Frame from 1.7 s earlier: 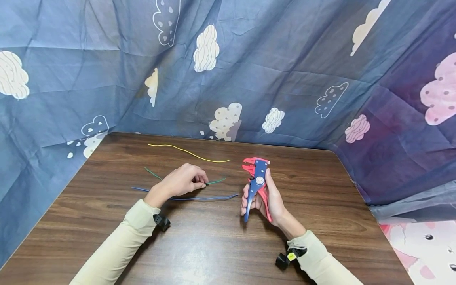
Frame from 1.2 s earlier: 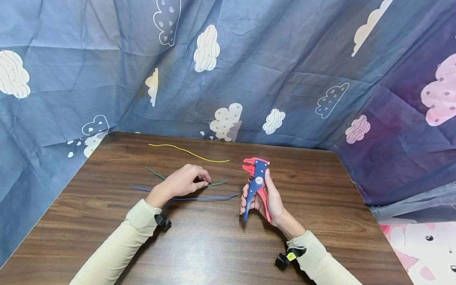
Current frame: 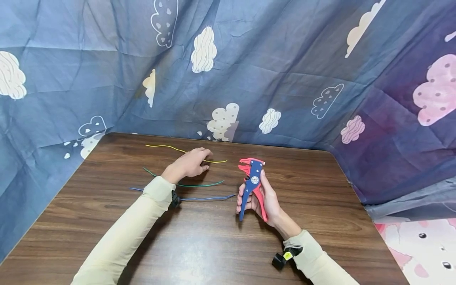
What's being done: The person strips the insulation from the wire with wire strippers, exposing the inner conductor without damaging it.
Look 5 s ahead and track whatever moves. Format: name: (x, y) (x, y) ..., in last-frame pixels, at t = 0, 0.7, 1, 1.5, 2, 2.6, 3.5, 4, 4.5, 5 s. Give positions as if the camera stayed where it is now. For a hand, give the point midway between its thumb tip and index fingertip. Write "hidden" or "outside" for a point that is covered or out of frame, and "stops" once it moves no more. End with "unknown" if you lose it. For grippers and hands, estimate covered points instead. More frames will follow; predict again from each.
yellow wire: (185, 152) (184, 156) (184, 157) (188, 151) (185, 146) (176, 149) (180, 157) (182, 158) (184, 159) (185, 161)
left hand: (218, 162) (210, 161) (212, 160) (217, 156) (220, 149) (216, 156) (216, 165) (218, 168) (218, 170) (221, 173)

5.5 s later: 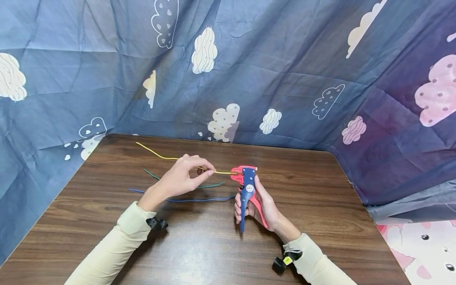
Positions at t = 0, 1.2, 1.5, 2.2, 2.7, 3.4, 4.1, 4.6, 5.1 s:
right hand: (254, 190) (259, 191) (258, 192) (259, 192) (259, 191) (260, 192) stops

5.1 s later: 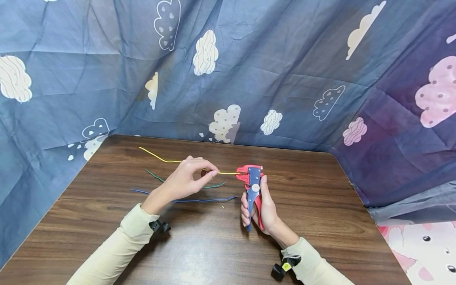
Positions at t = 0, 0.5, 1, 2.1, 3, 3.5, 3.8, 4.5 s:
red and blue wire stripper: (254, 191) (254, 191) (254, 191) (253, 192) (252, 192) (252, 191) (253, 189) (257, 181)
yellow wire: (188, 163) (188, 163) (186, 163) (182, 165) (175, 169) stops
left hand: (224, 174) (224, 175) (222, 173) (214, 161) (209, 170) (207, 168) stops
right hand: (263, 193) (262, 193) (261, 192) (258, 192) (257, 191) (257, 190) (258, 188) (260, 180)

